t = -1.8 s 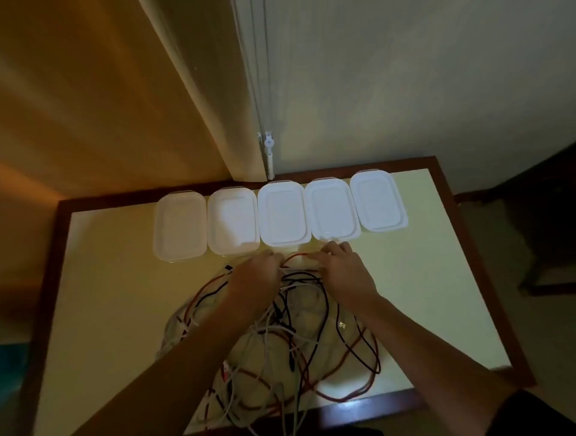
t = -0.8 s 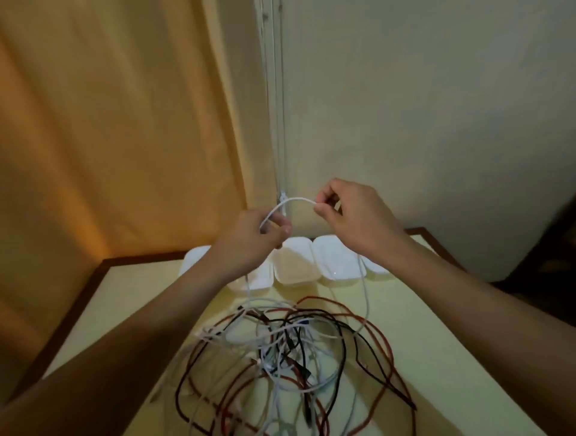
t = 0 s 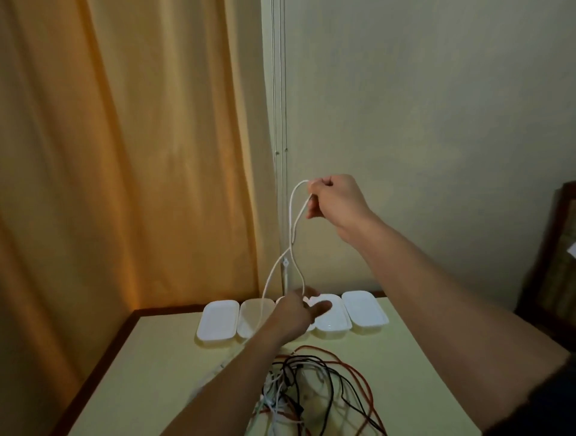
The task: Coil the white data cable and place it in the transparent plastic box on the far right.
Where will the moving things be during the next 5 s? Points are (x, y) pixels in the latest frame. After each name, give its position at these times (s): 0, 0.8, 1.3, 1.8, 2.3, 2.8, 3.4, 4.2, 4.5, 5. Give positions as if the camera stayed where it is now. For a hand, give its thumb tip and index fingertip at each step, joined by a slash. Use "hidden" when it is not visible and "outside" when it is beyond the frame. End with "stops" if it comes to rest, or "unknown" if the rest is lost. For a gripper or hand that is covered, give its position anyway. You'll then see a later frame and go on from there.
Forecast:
white data cable: (292, 216) (289, 217) (298, 244) (293, 251) (299, 245) (293, 292) (280, 283) (254, 301) (273, 312) (264, 318)
left hand: (330, 300)/(319, 298) (290, 285)/(294, 299) (290, 337)/(281, 338) (269, 272)/(265, 294) (301, 237)/(299, 253) (267, 303)/(278, 333) (260, 282)/(265, 305) (250, 304)/(268, 313) (275, 337)/(285, 346) (266, 338)/(276, 345)
right hand: (316, 185)/(309, 200) (342, 197)/(336, 203) (332, 201)/(325, 211) (360, 225)/(352, 239) (247, 315)/(241, 326) (319, 256)/(310, 262) (337, 283)/(324, 298) (349, 326)/(341, 328) (353, 378)/(361, 367) (307, 362)/(308, 383)

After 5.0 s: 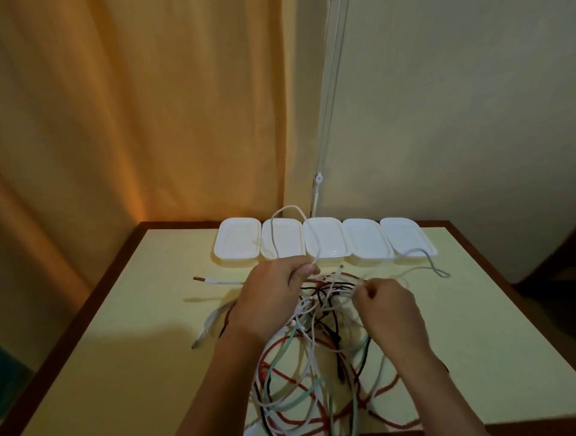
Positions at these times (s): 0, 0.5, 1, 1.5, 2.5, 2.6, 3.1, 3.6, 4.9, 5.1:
white data cable: (306, 236) (305, 241) (294, 262) (292, 249) (300, 266) (304, 270) (289, 251) (268, 256) (259, 257) (269, 259)
left hand: (311, 260)/(321, 269) (306, 285)/(311, 296) (284, 272)/(281, 283) (261, 232)/(267, 245) (300, 250)/(299, 287) (307, 260)/(302, 288) (273, 229)/(283, 236) (256, 233)/(267, 234) (245, 231)/(257, 231) (263, 241)/(270, 244)
right hand: (359, 291)/(360, 314) (330, 256)/(318, 242) (317, 254)/(308, 253) (308, 262)/(297, 275) (305, 260)/(307, 257) (314, 254)/(313, 258) (295, 274)/(304, 293) (288, 286)/(277, 282) (285, 299)/(276, 295) (291, 285)/(282, 282)

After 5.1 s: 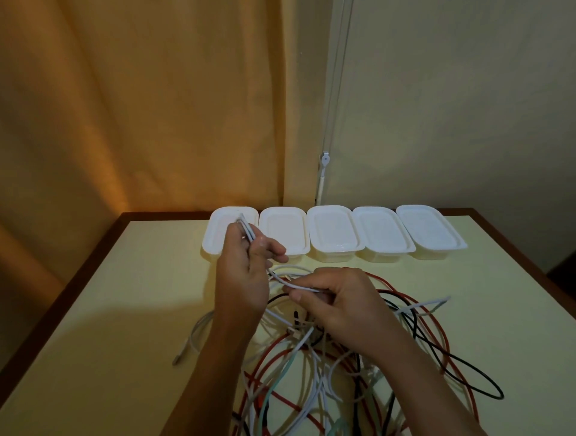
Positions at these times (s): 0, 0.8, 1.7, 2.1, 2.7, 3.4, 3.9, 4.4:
white data cable: (265, 256) (285, 266) (266, 252) (276, 257) (314, 273) (265, 252) (308, 269) (291, 247)
left hand: (257, 232)/(266, 237) (287, 251)/(292, 262) (228, 216)/(243, 223) (273, 239)/(280, 249) (296, 247)/(283, 283) (251, 219)/(274, 234) (301, 243)/(305, 285) (252, 212)/(260, 251)
right hand: (293, 289)/(282, 286) (299, 291)/(290, 298) (309, 283)/(309, 297) (293, 287)/(285, 292) (328, 253)/(319, 259) (290, 284)/(282, 287) (309, 264)/(313, 262) (337, 247)/(321, 254)

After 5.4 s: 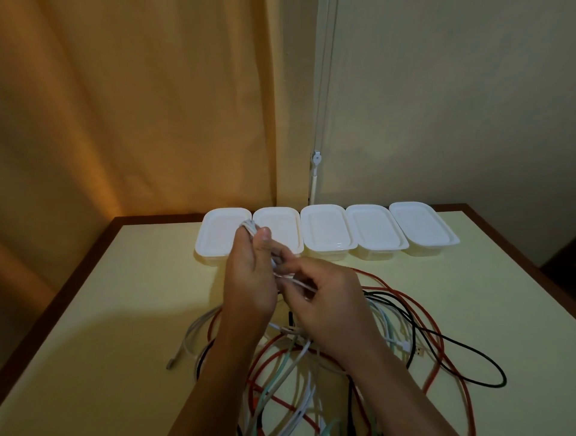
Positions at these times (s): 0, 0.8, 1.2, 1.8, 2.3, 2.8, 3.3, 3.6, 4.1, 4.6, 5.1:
white data cable: (272, 256) (293, 271) (287, 290) (305, 284) (309, 277) (306, 278) (304, 276) (304, 280) (305, 286) (303, 280) (300, 277)
left hand: (256, 225)/(274, 243) (295, 255)/(306, 280) (262, 239)/(287, 274) (293, 242)/(307, 244) (299, 245)/(307, 272) (288, 246)/(301, 273) (291, 255)/(295, 276) (298, 258)/(299, 276) (303, 258)/(294, 249) (290, 243)/(283, 244) (286, 244)/(284, 244)
right hand: (279, 276)/(272, 266) (296, 267)/(294, 243) (286, 274)/(273, 261) (310, 255)/(302, 258) (322, 250)/(318, 248) (311, 259)/(308, 256) (304, 280)/(311, 283) (310, 272)/(317, 275) (321, 254)/(303, 250) (310, 258)/(306, 247) (298, 275)/(296, 276)

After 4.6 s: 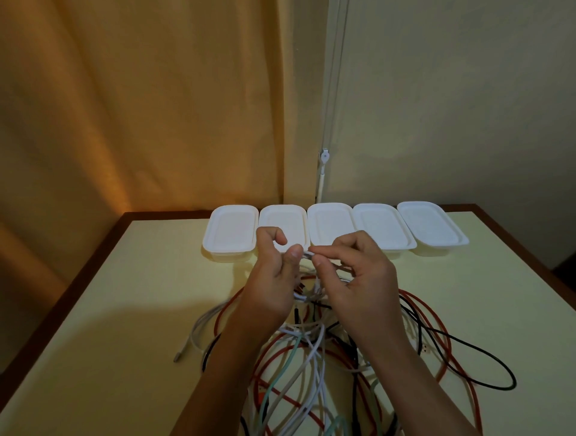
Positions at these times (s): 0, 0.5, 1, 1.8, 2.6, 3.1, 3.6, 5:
white data cable: (310, 277) (307, 274) (305, 286) (310, 280) (321, 298) (321, 304) (310, 283) (328, 264)
left hand: (298, 240)/(291, 241) (294, 241)/(291, 241) (307, 267)/(297, 253) (304, 262)/(309, 258) (324, 279)/(323, 271) (323, 275)/(326, 269) (318, 266)/(322, 264) (324, 250)/(331, 235)
right hand: (318, 255)/(313, 244) (304, 272)/(303, 273) (300, 278)/(303, 276) (311, 264)/(298, 279) (328, 256)/(315, 273) (323, 251)/(335, 269) (339, 241)/(339, 261) (331, 246)/(334, 250)

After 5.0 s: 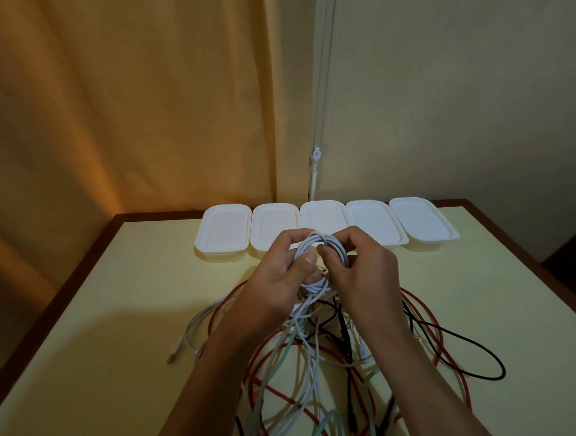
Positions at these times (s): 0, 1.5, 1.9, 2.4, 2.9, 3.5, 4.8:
white data cable: (320, 261) (346, 272) (336, 271) (315, 270) (327, 270) (329, 276) (319, 261)
left hand: (315, 247)/(322, 232) (331, 260)/(340, 239) (322, 251)/(336, 254) (315, 247)/(311, 257) (334, 254)/(333, 259) (321, 248)/(325, 260) (308, 246)/(315, 257)
right hand: (322, 244)/(325, 247) (341, 256)/(338, 249) (328, 255)/(339, 265) (322, 271)/(313, 259) (330, 257)/(319, 254) (342, 241)/(346, 270) (324, 256)/(339, 271)

